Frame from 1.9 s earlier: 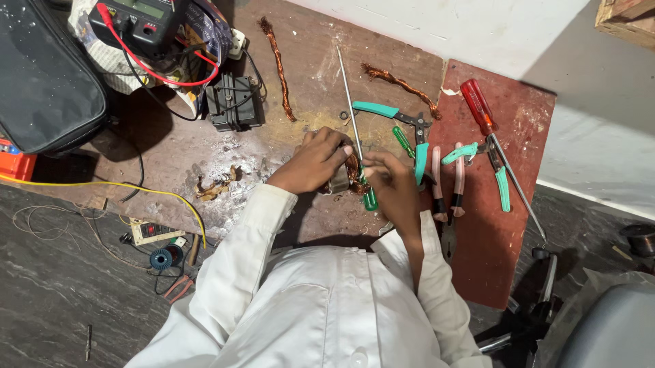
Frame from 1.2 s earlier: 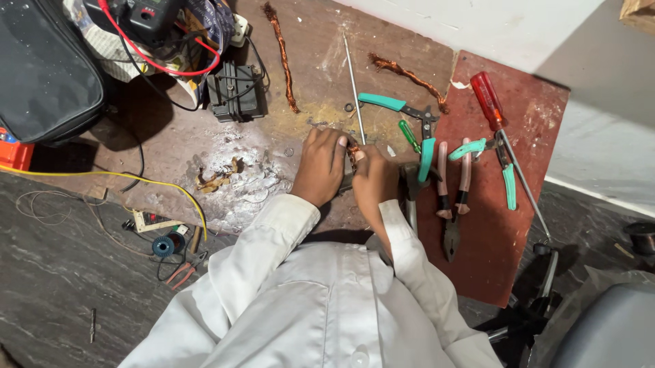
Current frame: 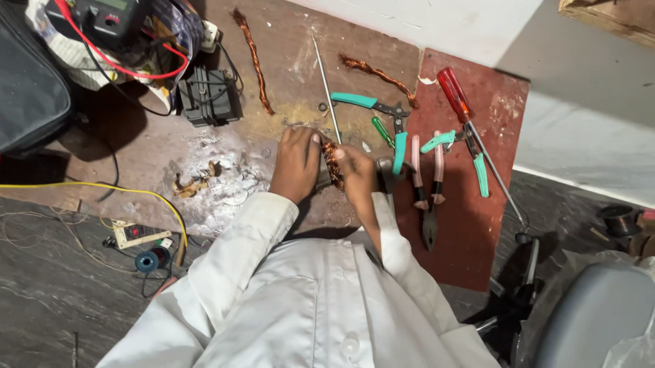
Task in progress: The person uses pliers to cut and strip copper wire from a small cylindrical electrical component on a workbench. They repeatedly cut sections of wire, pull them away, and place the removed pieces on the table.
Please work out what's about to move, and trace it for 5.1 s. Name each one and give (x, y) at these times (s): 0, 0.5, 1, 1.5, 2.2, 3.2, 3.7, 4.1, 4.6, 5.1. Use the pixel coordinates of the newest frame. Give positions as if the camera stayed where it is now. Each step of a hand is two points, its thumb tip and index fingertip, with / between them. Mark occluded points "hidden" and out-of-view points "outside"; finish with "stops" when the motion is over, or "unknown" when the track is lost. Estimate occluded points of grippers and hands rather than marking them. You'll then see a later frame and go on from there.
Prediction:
wire cutter pliers with teal handles: (387, 117) (387, 117) (386, 108) (401, 155) (381, 189) (375, 211) (361, 214) (359, 210) (359, 217) (353, 215)
left hand: (314, 137)/(317, 139) (334, 172)/(337, 145) (337, 166)/(333, 149) (338, 162)/(335, 147) (341, 162)/(333, 143) (319, 139)/(320, 138) (319, 139)/(319, 145) (321, 141)/(320, 148) (345, 167)/(331, 143) (340, 157)/(326, 140)
right hand: (336, 151)/(333, 146) (372, 177)/(372, 167) (390, 137)/(408, 137) (432, 186)/(435, 171) (381, 216)/(389, 182) (372, 230)/(362, 199) (358, 229)/(353, 219) (360, 223)/(354, 221) (356, 231)/(346, 216) (352, 231)/(337, 208)

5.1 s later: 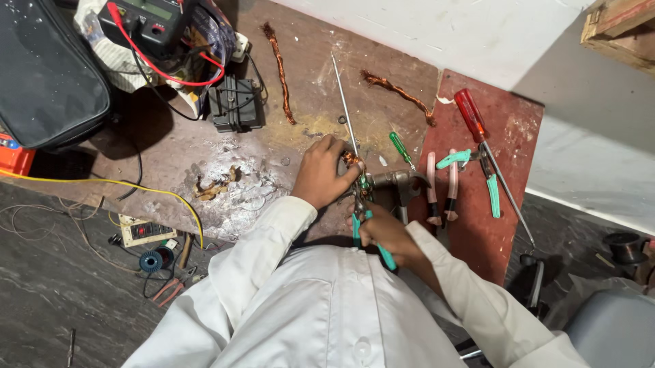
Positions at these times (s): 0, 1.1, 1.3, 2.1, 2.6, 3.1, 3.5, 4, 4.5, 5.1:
left hand: (357, 166)/(344, 149) (363, 159)/(347, 154) (365, 158)/(348, 154) (351, 148)/(346, 150) stops
right hand: (363, 239)/(349, 216) (352, 230)/(349, 216) (355, 226)/(352, 216) (351, 226)/(346, 213) (348, 229)/(348, 214) (356, 234)/(342, 213) stops

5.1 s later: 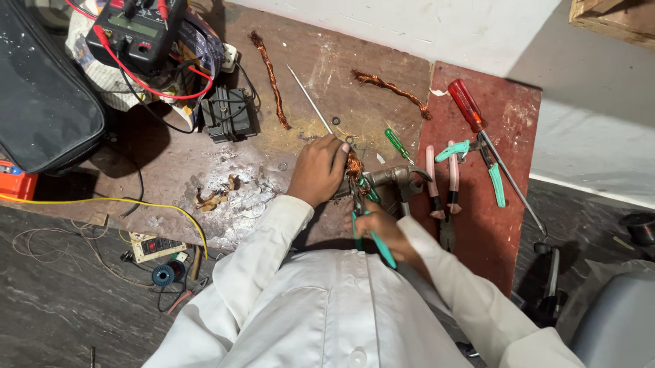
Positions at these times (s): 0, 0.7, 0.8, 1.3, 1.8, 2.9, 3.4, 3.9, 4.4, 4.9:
cylindrical motor stator with copper windings: (346, 175) (346, 172) (346, 172) (344, 171) (344, 170) (343, 172) (329, 167) (332, 166) (337, 162) (340, 162)
wire cutter pliers with teal handles: (364, 221) (365, 220) (362, 218) (364, 217) (363, 217) (372, 217) (397, 228) (363, 233) (338, 226) (338, 226)
left hand: (344, 145)/(340, 151) (343, 144)/(340, 153) (343, 142)/(341, 150) (344, 139)/(342, 146) (343, 138)/(341, 145) (345, 143)/(342, 146) (318, 134)/(320, 142) (318, 129)/(319, 139) (322, 121)/(322, 133) (328, 126)/(327, 136)
right hand: (358, 228)/(349, 212) (360, 231)/(350, 217) (358, 229)/(348, 215) (355, 224)/(355, 216) (358, 230)/(349, 216) (368, 228)/(381, 208) (389, 231)/(372, 214) (336, 227)/(357, 205) (351, 169)/(360, 146) (352, 165)/(354, 157)

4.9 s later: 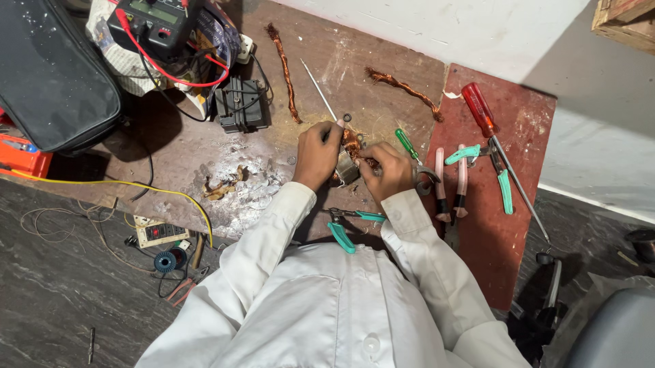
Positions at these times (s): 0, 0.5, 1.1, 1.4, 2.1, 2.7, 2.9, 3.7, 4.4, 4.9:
cylindrical motor stator with copper windings: (349, 158) (351, 170) (351, 174) (347, 174) (347, 174) (337, 174) (334, 172) (340, 179) (341, 188) (338, 186)
left hand: (339, 122)/(337, 132) (349, 146)/(352, 145) (356, 156)/(354, 149) (355, 155)/(353, 152) (348, 142)/(348, 147) (336, 147)/(337, 151) (330, 146)/(331, 148) (335, 161)/(335, 156) (344, 186)/(342, 170) (331, 168)/(330, 159)
right hand: (361, 161)/(363, 154) (360, 174)/(360, 153) (343, 186)/(358, 162) (357, 175)/(358, 160) (359, 156)/(354, 157) (351, 167)/(347, 157) (351, 168)/(347, 158) (348, 170)/(350, 164) (350, 182)/(351, 171) (345, 177)/(351, 172)

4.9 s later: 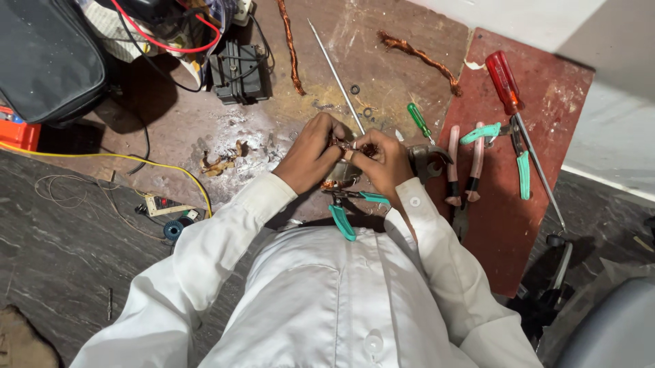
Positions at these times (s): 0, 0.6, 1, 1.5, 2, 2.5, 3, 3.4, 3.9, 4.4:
cylindrical motor stator with copper windings: (342, 167) (337, 172) (344, 175) (334, 175) (341, 175) stops
left hand: (334, 147)/(333, 137) (336, 150)/(333, 138) (346, 156)/(345, 146) (332, 149)/(336, 151) (335, 152)/(340, 145) (347, 144)/(344, 136) (347, 150)/(353, 139) (351, 148)/(351, 140) (356, 144)/(356, 139) (343, 157)/(342, 135)
right hand: (349, 156)/(357, 151) (344, 159)/(352, 155) (352, 163)/(358, 156) (347, 159)/(348, 154) (346, 166)/(352, 149) (351, 155)/(350, 142) (355, 161)/(344, 150) (356, 168)/(344, 153) (357, 167)/(348, 149) (356, 165)/(346, 140)

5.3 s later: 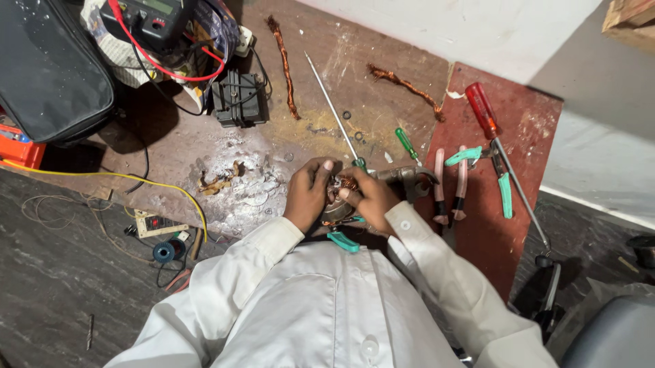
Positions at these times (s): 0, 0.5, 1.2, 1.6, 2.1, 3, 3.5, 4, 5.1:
cylindrical motor stator with copper windings: (337, 200) (335, 184) (331, 181) (336, 176) (335, 181) (331, 182) (327, 185) (334, 190) (344, 191)
wire cutter pliers with teal handles: (342, 230) (342, 230) (342, 230) (342, 230) (342, 230) (342, 230) (342, 230) (342, 230) (406, 211)
left hand: (329, 167)/(334, 169) (338, 138)/(330, 127) (334, 173)/(324, 150) (334, 161)/(321, 156) (324, 164)/(323, 155) (323, 163)/(321, 153) (324, 168)/(324, 156) (325, 173)/(327, 157) (330, 225)/(341, 161)
right hand: (343, 193)/(343, 177) (340, 177)/(347, 158) (339, 170)/(355, 164) (343, 167)/(335, 169) (338, 170)/(337, 168) (336, 174)/(334, 169) (327, 170)/(337, 170) (357, 215)/(363, 199) (438, 229)/(429, 198)

